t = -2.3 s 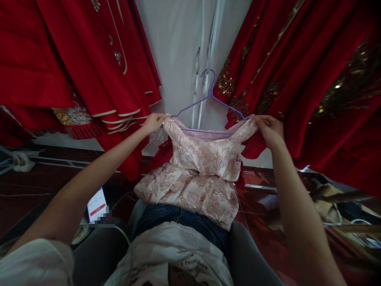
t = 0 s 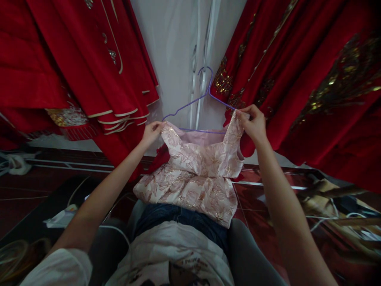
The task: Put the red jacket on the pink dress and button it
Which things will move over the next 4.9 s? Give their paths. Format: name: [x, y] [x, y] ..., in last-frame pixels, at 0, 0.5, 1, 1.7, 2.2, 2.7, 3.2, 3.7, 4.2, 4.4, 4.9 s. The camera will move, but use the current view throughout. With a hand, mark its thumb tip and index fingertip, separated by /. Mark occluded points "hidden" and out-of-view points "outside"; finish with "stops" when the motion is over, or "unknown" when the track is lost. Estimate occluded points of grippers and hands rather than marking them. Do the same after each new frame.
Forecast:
pink brocade dress: [196, 173] [195, 173] [196, 172] [196, 171] [199, 170] [198, 170] [197, 171] [197, 180] [196, 187] stops
red jacket with flower buttons: [160, 156] [160, 156] [160, 156] [152, 152] [153, 151] [162, 138] [166, 137] [171, 139] [173, 140] [176, 139] [179, 141]
left hand: [165, 124]/[166, 127] [158, 123]/[158, 125] [161, 113]/[167, 121] [164, 119]/[164, 122] [168, 111]/[165, 106] [180, 100]/[179, 100] [188, 98]/[187, 100] [186, 103]/[184, 110] [184, 110]/[182, 114] [183, 113]/[182, 114] [185, 116]/[184, 116]

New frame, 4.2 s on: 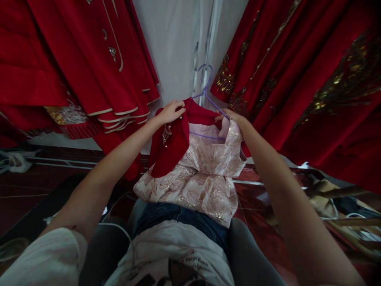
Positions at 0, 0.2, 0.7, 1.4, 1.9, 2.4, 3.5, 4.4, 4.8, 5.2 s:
red jacket with flower buttons: [173, 139] [177, 139] [180, 141] [199, 135] [200, 133] [200, 132] [201, 133] [202, 138] stops
left hand: [184, 109]/[183, 112] [183, 111]/[182, 113] [186, 114]/[185, 115] [195, 123]/[194, 128] [196, 138]/[194, 135] [199, 139]/[196, 135] [200, 137]/[199, 138] [206, 145]/[202, 143] [217, 153]/[212, 145] [218, 159]/[217, 156]
right hand: [216, 114]/[218, 111] [234, 114]/[234, 108] [262, 127]/[258, 122] [205, 143]/[205, 133] [201, 143]/[205, 132] [202, 140]/[205, 131] [202, 134]/[201, 127] [214, 141]/[212, 128] [228, 135]/[225, 126] [228, 136]/[224, 128]

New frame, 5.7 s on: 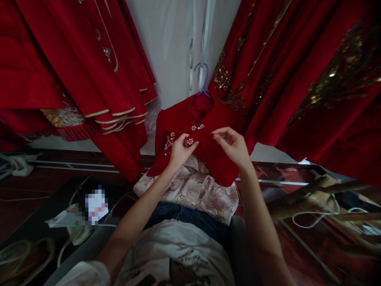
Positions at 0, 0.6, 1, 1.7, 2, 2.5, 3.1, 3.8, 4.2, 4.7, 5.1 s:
left hand: [200, 142]/[194, 138] [181, 141]/[179, 138] [173, 136]/[173, 137] [172, 138]/[172, 136] [174, 137]/[174, 136] [175, 137]/[174, 136] [172, 159]/[170, 154] [182, 162]/[180, 156] [181, 160]/[180, 157] stops
right hand: [215, 136]/[213, 134] [191, 147]/[193, 143] [190, 142]/[191, 137] [181, 137]/[178, 132] [179, 136]/[177, 131] [179, 135]/[177, 132] [193, 159]/[194, 152] [191, 165]/[193, 158] [184, 160]/[184, 152] [185, 155]/[184, 151] [185, 154]/[184, 152]

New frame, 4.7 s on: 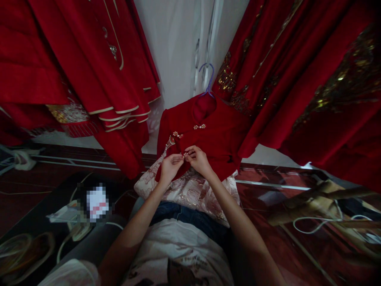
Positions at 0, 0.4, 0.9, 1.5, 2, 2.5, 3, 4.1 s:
left hand: [183, 160]/[183, 157] [183, 159]/[183, 157] [184, 161]/[182, 160] [180, 160]/[180, 157] [185, 160]/[183, 160] [186, 159]/[184, 158] [178, 140]/[180, 136] [202, 128]/[202, 126]
right hand: [187, 155]/[186, 152] [187, 155]/[186, 152] [188, 158]/[186, 155] [199, 148]/[198, 146] [191, 161]/[188, 158] [194, 158]/[192, 155] [199, 156]/[197, 153] [200, 156]/[197, 153]

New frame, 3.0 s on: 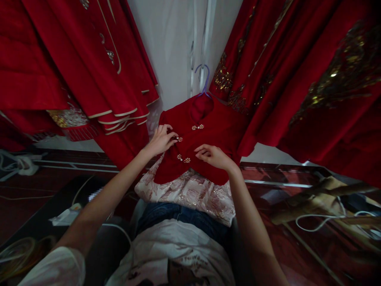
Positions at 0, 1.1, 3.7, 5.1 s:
pink brocade dress: [190, 192] [190, 192] [196, 169] [195, 174]
red jacket with flower buttons: [199, 137] [201, 137] [170, 133] [170, 133]
left hand: [176, 141]/[178, 136] [200, 128]/[200, 126] [173, 110]/[172, 115] [172, 140]/[175, 139]
right hand: [197, 156]/[195, 153] [199, 156]/[196, 153] [242, 112]/[237, 119] [238, 139]/[237, 140]

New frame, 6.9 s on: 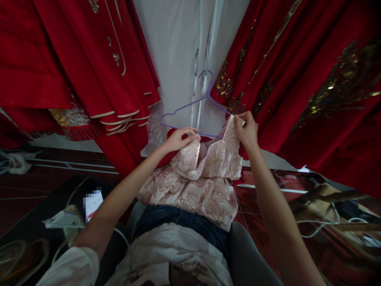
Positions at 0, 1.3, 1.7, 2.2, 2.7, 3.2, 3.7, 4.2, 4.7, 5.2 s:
red jacket with flower buttons: [169, 156] [169, 156] [167, 149] [152, 147] [177, 142] [172, 141] [174, 141] [176, 141] [178, 142] [181, 142]
left hand: [197, 137]/[196, 140] [160, 114]/[163, 122] [169, 152]/[170, 151] [163, 104]/[164, 106] [195, 102]/[190, 108] [190, 108]/[187, 112] [190, 113]/[188, 115] [190, 114]/[189, 116] stops
right hand: [237, 117]/[237, 119] [238, 116]/[240, 119] [238, 116]/[239, 119] [240, 114]/[241, 116] [232, 115]/[236, 123] [203, 126]/[207, 125] [241, 114]/[241, 108] [257, 129]/[256, 124] [262, 123]/[259, 118] [280, 126]/[289, 118]

